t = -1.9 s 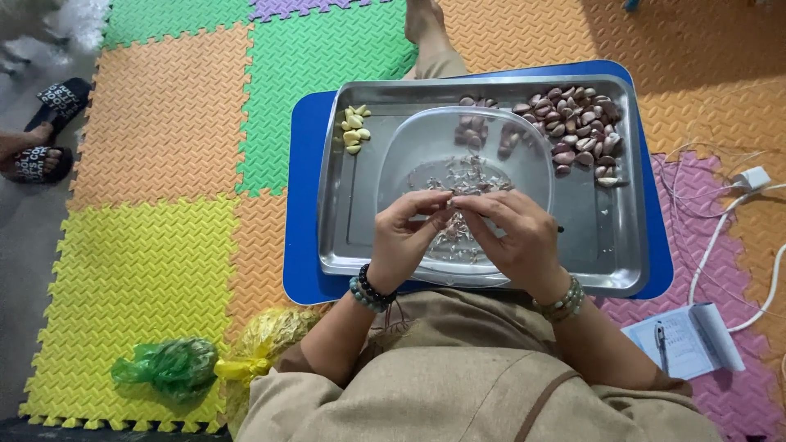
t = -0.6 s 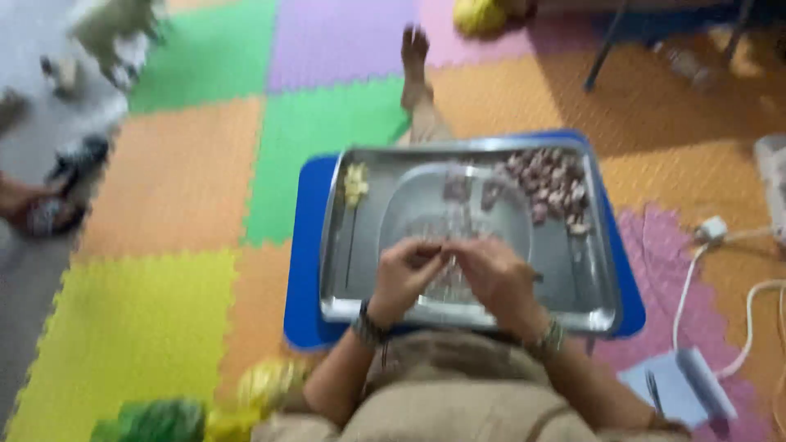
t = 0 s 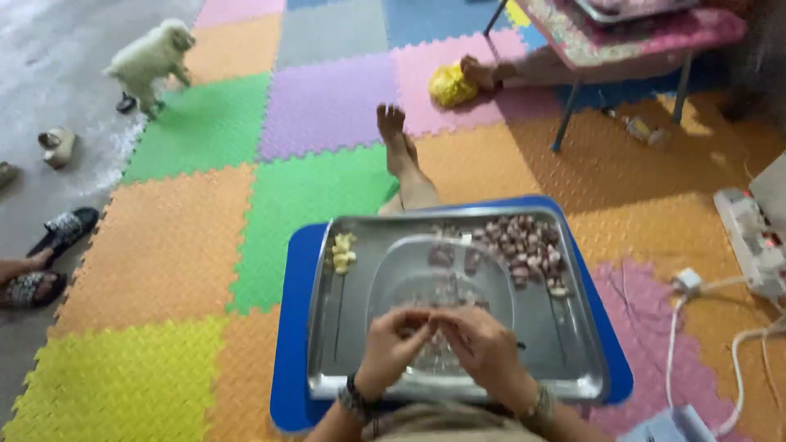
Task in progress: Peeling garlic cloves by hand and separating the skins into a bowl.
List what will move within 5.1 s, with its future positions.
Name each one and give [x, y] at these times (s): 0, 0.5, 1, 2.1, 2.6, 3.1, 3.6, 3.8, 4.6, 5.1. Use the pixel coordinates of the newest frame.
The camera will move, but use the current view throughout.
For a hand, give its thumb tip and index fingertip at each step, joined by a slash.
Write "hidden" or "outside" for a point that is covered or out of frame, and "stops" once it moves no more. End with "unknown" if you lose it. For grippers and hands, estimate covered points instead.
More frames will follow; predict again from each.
small black-handled knife: [521, 345] [527, 351] [526, 350] [523, 349] [525, 353] [532, 346] [537, 351] [534, 354] [530, 350] [528, 350]
right hand: [445, 329]/[435, 317] [446, 331]/[439, 321] [451, 324]/[459, 316] [439, 326]/[435, 318] [441, 332]/[434, 322] [446, 328]/[438, 320] [453, 321]/[446, 311] [450, 321]/[446, 311] [444, 331]/[437, 320] [443, 331]/[436, 322]

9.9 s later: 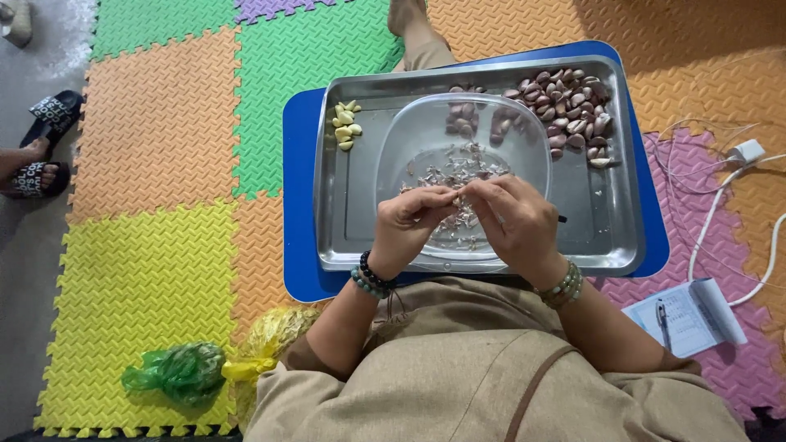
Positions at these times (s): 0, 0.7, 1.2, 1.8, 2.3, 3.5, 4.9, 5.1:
garlic clove: [457, 199] [427, 183] [448, 189] [450, 195] stops
small black-handled knife: [562, 219] [562, 223] [555, 218] [553, 217] [555, 217] [551, 217] [499, 207] [488, 211]
left hand: [457, 208]/[454, 195] [432, 190]/[438, 172] [449, 203]/[449, 182] [453, 203]/[452, 186] [454, 208]/[453, 190] [458, 210]/[453, 196] [452, 203]/[447, 186] [453, 205]/[449, 190]

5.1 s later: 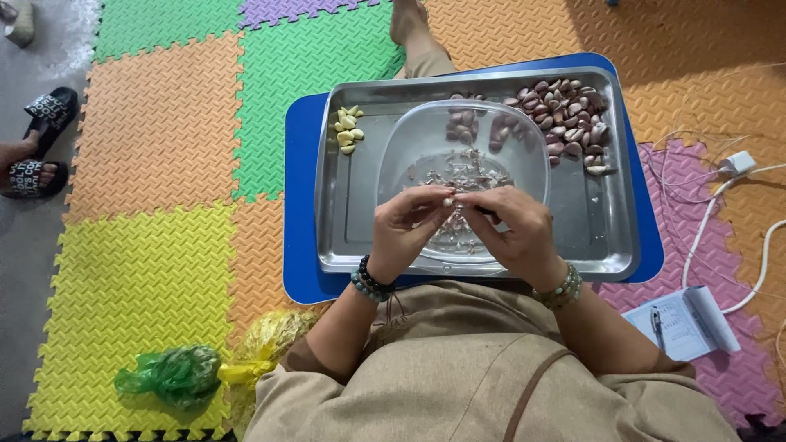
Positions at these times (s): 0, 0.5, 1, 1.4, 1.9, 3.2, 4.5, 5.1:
small black-handled knife: [489, 214] [552, 219] [506, 211] [490, 212] [554, 221] stops
right hand: [461, 207]/[460, 198] [467, 207]/[458, 200] [480, 192]/[472, 186] [465, 204]/[460, 194] [467, 203]/[458, 194] [464, 204]/[458, 195] [469, 201]/[465, 189] [466, 203]/[460, 195]

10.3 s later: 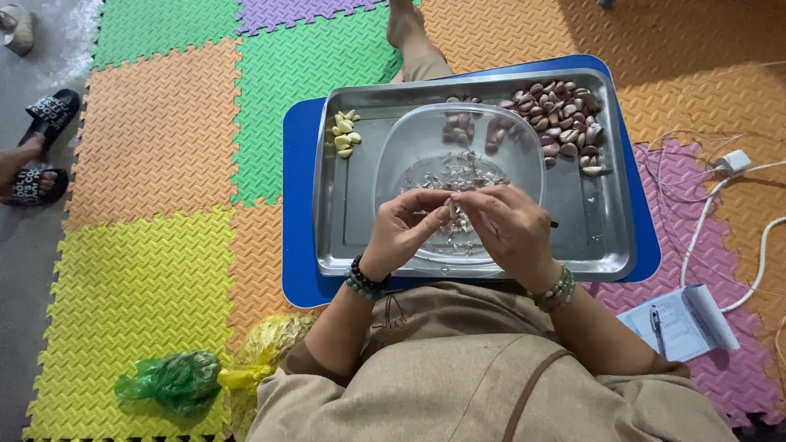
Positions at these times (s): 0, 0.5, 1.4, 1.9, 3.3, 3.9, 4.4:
small black-handled knife: [554, 225] [554, 223] [552, 224] [552, 222] [553, 222] [507, 213] [552, 221]
right hand: [465, 204]/[458, 194] [464, 206]/[457, 195] [462, 206]/[456, 196] [462, 206]/[456, 196] [468, 204]/[459, 199] [479, 198]/[476, 191] [463, 207]/[459, 198]

